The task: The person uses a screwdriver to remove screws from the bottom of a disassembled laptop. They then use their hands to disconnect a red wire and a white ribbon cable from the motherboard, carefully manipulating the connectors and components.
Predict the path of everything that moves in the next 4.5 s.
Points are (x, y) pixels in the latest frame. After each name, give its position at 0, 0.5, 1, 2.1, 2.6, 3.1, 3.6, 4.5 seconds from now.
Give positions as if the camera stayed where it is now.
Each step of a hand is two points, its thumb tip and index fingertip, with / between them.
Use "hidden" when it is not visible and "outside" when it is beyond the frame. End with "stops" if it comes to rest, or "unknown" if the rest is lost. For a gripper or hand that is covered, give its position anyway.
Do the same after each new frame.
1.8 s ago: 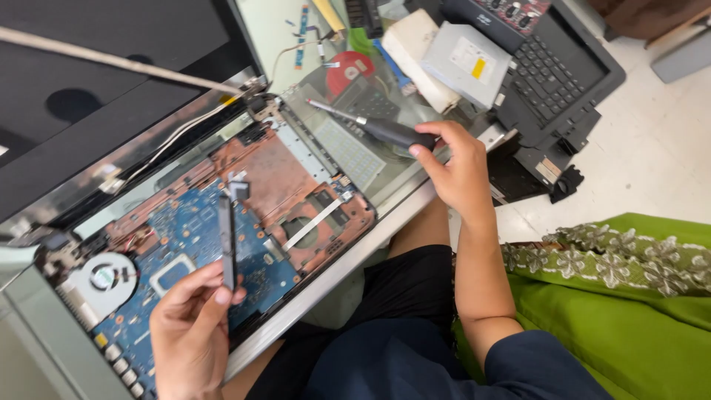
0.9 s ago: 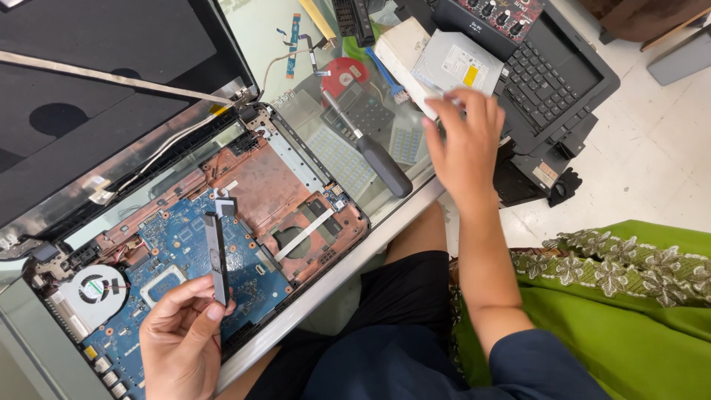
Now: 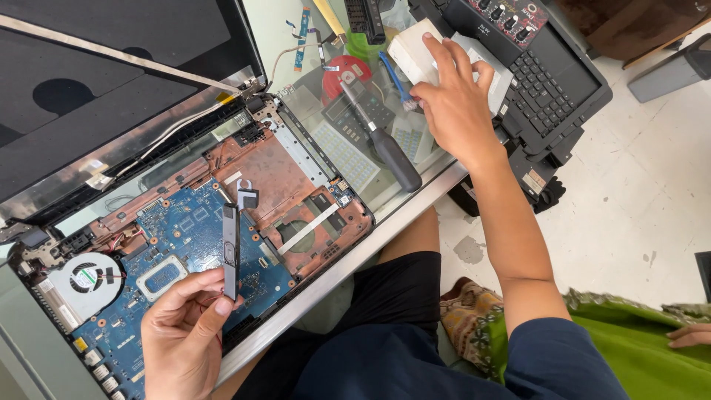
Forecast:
black laptop speaker bar with red wire: (231, 247) (231, 247) (233, 245) (190, 234) (174, 226) (208, 232) (197, 253) (214, 267)
white rectangular box: (418, 56) (420, 63) (419, 59) (425, 77) stops
silver optical drive with yellow label: (484, 64) (452, 62) (482, 67) (473, 76) stops
small red rubber grommet: hidden hidden hidden hidden hidden hidden (248, 208) (238, 240)
left hand: (227, 300)/(218, 272) (226, 303)/(218, 273) (227, 301)/(219, 272) (223, 301)/(196, 240) (185, 301)/(184, 231) (208, 301)/(222, 235) (179, 242)/(200, 204) (187, 285)/(206, 260)
right hand: (425, 98)/(419, 104) (437, 95)/(440, 100) (437, 105)/(438, 115) (275, 188)/(269, 191) (250, 182)/(260, 184) (229, 196)/(232, 179) (246, 206)/(247, 192) (241, 240)/(241, 232)

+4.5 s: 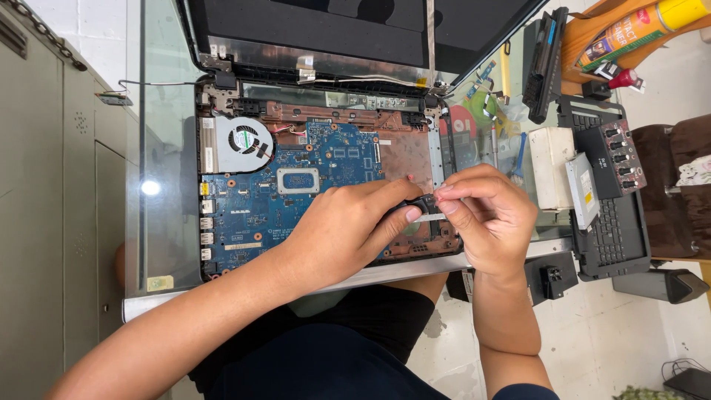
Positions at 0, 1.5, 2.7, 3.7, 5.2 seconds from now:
black laptop speaker bar with red wire: (416, 206) (415, 204) (412, 207) (413, 207) (398, 199)
left hand: (415, 207)/(420, 197) (405, 210)/(407, 202) (399, 214)/(402, 204) (397, 212)/(401, 201) (401, 214)/(397, 198)

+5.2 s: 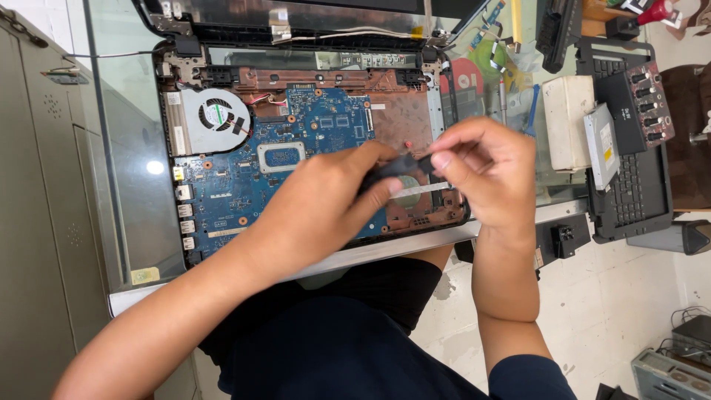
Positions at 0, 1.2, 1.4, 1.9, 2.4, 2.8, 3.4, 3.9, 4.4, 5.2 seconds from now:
black laptop speaker bar with red wire: (394, 169) (313, 155) (310, 154) (309, 166) (310, 170) (312, 172) (315, 176) (317, 176) (317, 179) (364, 166)
small red rubber grommet: hidden (248, 105) (248, 108) (238, 126) (243, 130) (243, 133) (245, 137) (249, 136) (254, 134) (369, 103)
small red rubber grommet: (408, 144) (388, 173) (386, 177) (373, 194) (371, 195) (372, 197) (376, 201) (377, 203) (377, 208) hidden
left hand: (397, 186)/(393, 169) (318, 157)/(301, 147) (329, 168)/(302, 140) (331, 180)/(300, 149) (334, 184)/(304, 155) (334, 186)/(305, 158) (337, 190)/(307, 160) (338, 192)/(311, 160) (339, 193)/(314, 160) (371, 211)/(369, 164)
right hand: (435, 154)/(439, 147) (393, 177)/(394, 171) (391, 183)/(388, 185) (375, 198)/(377, 190) (380, 194)/(382, 194) (376, 197)/(382, 197) (383, 203)/(388, 191) (380, 201)/(389, 195) (374, 206)/(383, 200) (416, 211)/(411, 197)

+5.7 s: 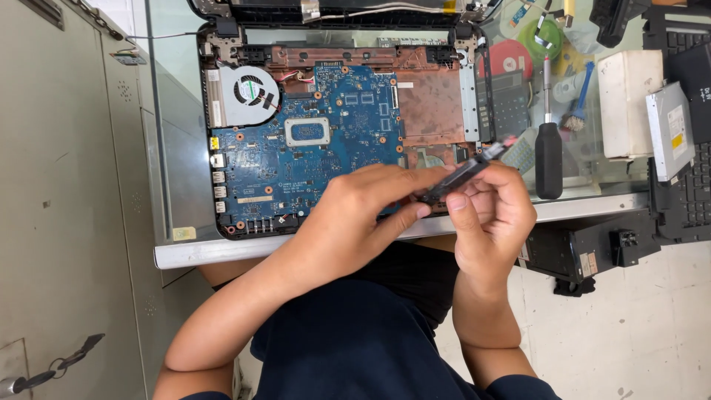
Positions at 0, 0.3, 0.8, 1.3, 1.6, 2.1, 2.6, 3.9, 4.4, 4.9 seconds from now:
black laptop speaker bar with red wire: (461, 178) (466, 197) (482, 214) (487, 218) (487, 213) (478, 217) (474, 225) (469, 211) stops
small red rubber grommet: (509, 141) (515, 172) (541, 204) (543, 214) (543, 209) hidden hidden (525, 208) (524, 204) (522, 199)
left hand: (427, 208)/(449, 172) (426, 227)/(434, 192) (287, 224)/(283, 210) (302, 213)/(315, 211) (313, 213)/(318, 209) (330, 217)/(339, 215) (351, 218)/(364, 210) (381, 214)/(392, 211) stops
right hand: (455, 195)/(469, 172) (444, 207)/(460, 189) (473, 211)/(492, 205) (479, 214)/(496, 212) (478, 210)/(496, 207) (480, 210)/(514, 200) (479, 218)/(512, 208) (472, 205)/(509, 203) (472, 197)/(507, 198) (469, 197)/(506, 195)

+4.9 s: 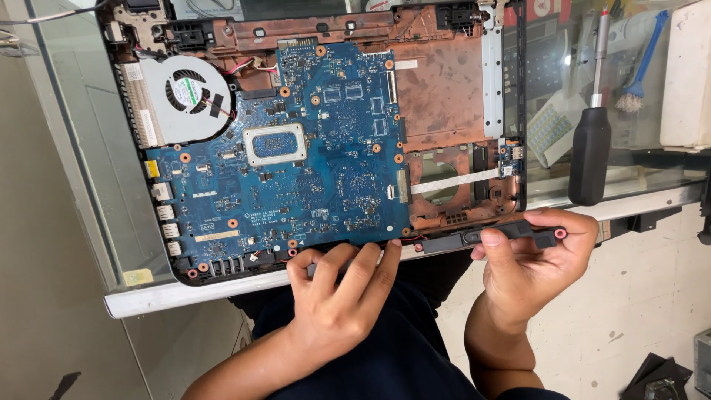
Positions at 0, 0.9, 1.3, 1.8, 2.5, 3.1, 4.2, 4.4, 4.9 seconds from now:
black laptop speaker bar with red wire: (487, 236) (479, 223) (475, 225) (471, 224) (480, 256) (478, 227) (467, 225) stops
small red rubber grommet: (419, 247) (420, 245) (415, 236) (416, 235) (417, 228) (418, 223) (417, 231) stops
left hand: (379, 256)/(393, 246) (382, 252)/(397, 246) (389, 247)/(402, 244) (387, 246)/(408, 240) (388, 265)/(398, 252) (385, 262)/(401, 248) (394, 261)/(405, 250) (399, 257)/(410, 246) (392, 258)/(417, 245)
right hand: (490, 226)/(538, 222) (493, 225)/(511, 204) (487, 231)/(507, 229) (485, 225)/(492, 219) (455, 258)/(460, 244) (517, 243)/(539, 239) (511, 228)/(501, 226) stops

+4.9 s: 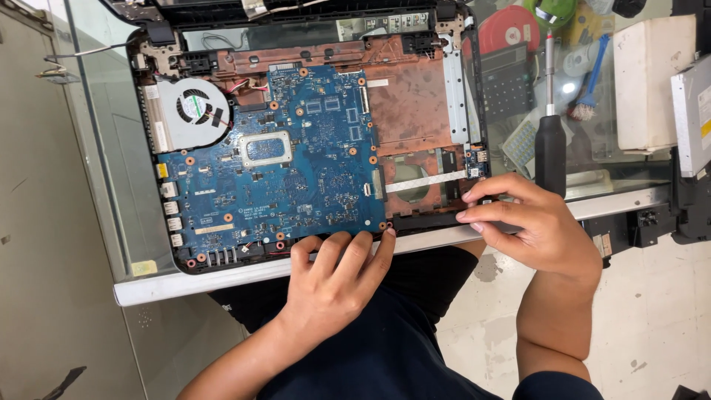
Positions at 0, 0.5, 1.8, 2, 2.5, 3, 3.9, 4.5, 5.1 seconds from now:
black laptop speaker bar with red wire: (435, 221) (439, 220) (425, 218) (422, 218) (420, 218) (426, 212) (432, 210) (432, 207) (434, 202)
left hand: (364, 244)/(387, 234) (368, 241)/(392, 226) (370, 247)/(377, 238) (371, 242)/(381, 233) (351, 252)/(357, 251) (339, 249)/(346, 243) (360, 244)/(369, 235) (354, 244)/(371, 227) (364, 236)/(376, 229)
right hand: (477, 219)/(463, 219) (478, 219)/(487, 194) (425, 231)/(411, 226) (415, 234)/(402, 228) (430, 234)/(410, 226) (385, 244)/(374, 241) (402, 238)/(388, 231) (396, 232)/(393, 230) (395, 231)/(392, 230)

